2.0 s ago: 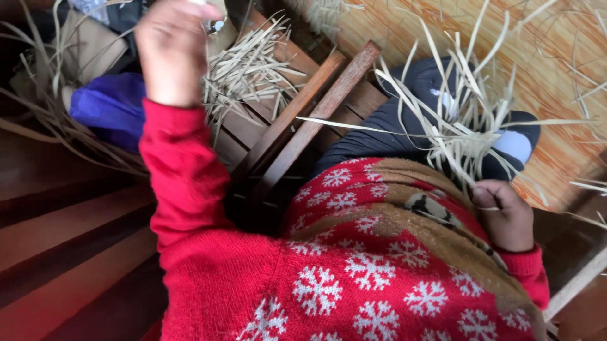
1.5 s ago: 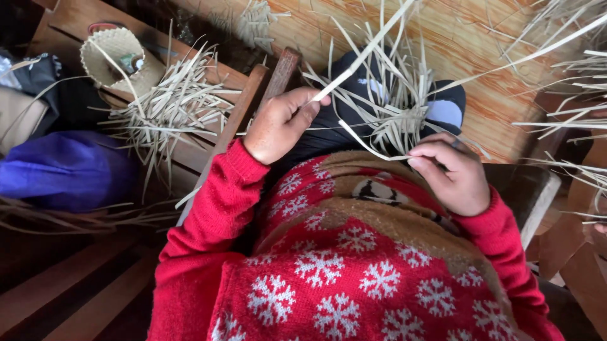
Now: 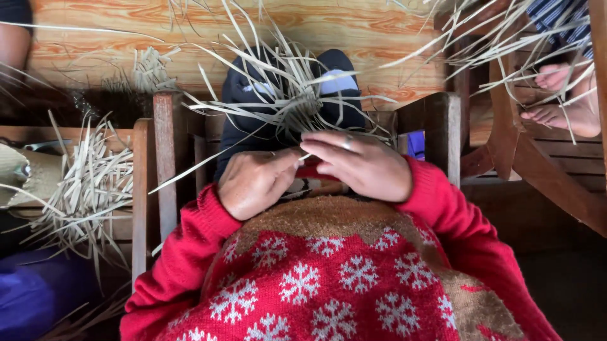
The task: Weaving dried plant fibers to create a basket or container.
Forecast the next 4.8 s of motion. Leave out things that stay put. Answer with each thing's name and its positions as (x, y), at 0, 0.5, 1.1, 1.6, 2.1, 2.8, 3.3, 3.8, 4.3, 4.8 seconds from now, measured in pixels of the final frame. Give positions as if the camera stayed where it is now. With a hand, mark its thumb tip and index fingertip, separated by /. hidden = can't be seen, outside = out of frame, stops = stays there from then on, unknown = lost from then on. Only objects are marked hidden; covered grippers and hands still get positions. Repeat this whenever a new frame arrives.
long pale dried fiber strip: (302, 157) (284, 162) (284, 158) (299, 137) (311, 132) (310, 138) (312, 95) (275, 139) (255, 130) (317, 147)
left hand: (290, 164)/(297, 162) (248, 100)/(270, 100) (194, 85)/(209, 88) (277, 127)/(275, 113) (300, 139)/(300, 148) (291, 146)/(286, 155) (204, 117)/(207, 114) (223, 70)/(238, 62) (163, 42)/(157, 32) (140, 68)/(131, 63)
right hand: (324, 165)/(308, 154) (300, 178)/(295, 175) (353, 199)/(347, 201) (325, 145)/(320, 143) (325, 132)/(317, 123) (339, 132)/(324, 115) (349, 113)/(347, 116) (314, 168)/(312, 167) (324, 178)/(318, 176) (415, 162)/(406, 160)

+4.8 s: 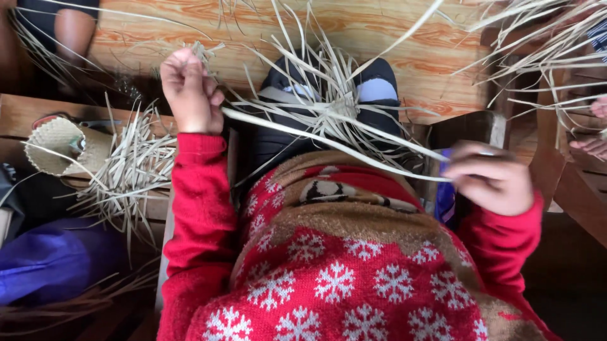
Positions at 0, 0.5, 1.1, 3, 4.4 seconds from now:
long pale dried fiber strip: (356, 152) (471, 206) (452, 210) (354, 174) (485, 209)
left hand: (196, 60)/(190, 55) (277, 114)/(318, 104) (302, 90)/(345, 91) (373, 145)/(408, 115) (274, 129)/(282, 114)
right hand: (456, 178)/(446, 175) (547, 201)/(551, 203) (525, 200)/(518, 199) (366, 206)/(372, 203) outside/(579, 225)

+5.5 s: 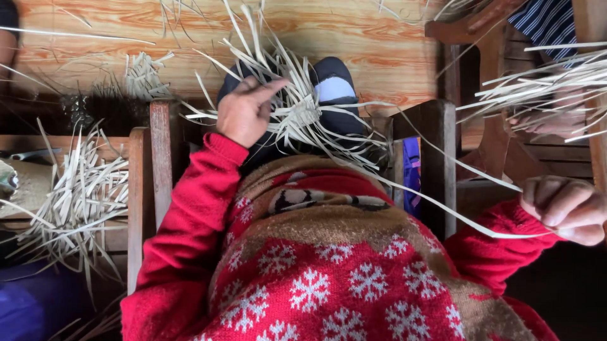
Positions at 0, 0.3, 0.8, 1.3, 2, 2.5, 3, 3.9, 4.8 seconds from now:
long pale dried fiber strip: (474, 225) (446, 194) (422, 123) (349, 140) (361, 96) (391, 63) (395, 64) (197, 114) (227, 88)
left hand: (269, 101)/(288, 84) (280, 106)/(301, 95) (358, 178)/(375, 169) (293, 37)/(309, 39) (192, 35)/(199, 5) (281, 157)/(288, 147) (306, 151)/(316, 149) (292, 105)/(298, 101) (293, 91)/(295, 92)
right hand: (562, 230)/(562, 235) (513, 203)/(505, 205) (468, 129)/(466, 135) (401, 186)/(399, 192) (406, 122)/(405, 119) (412, 120)/(411, 117) (414, 105)/(412, 102) (303, 96)/(299, 89) (312, 87)/(309, 79)

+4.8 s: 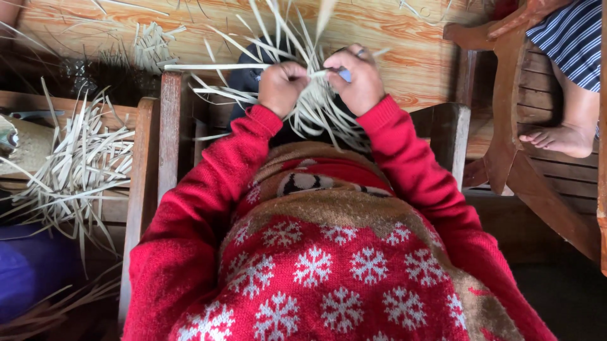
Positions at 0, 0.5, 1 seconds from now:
small unfinished woven basket with loose fiber ends: (316, 90) (291, 51) (260, 73)
long pale dried fiber strip: (242, 66) (284, 13) (209, 22)
large bushy bundle of partly woven fibers: outside outside (535, 38)
left hand: (309, 77)/(311, 78) (277, 32)/(281, 26) (246, 63)/(241, 61)
right hand: (329, 76)/(327, 66) (308, 78)/(311, 52) (471, 24)/outside

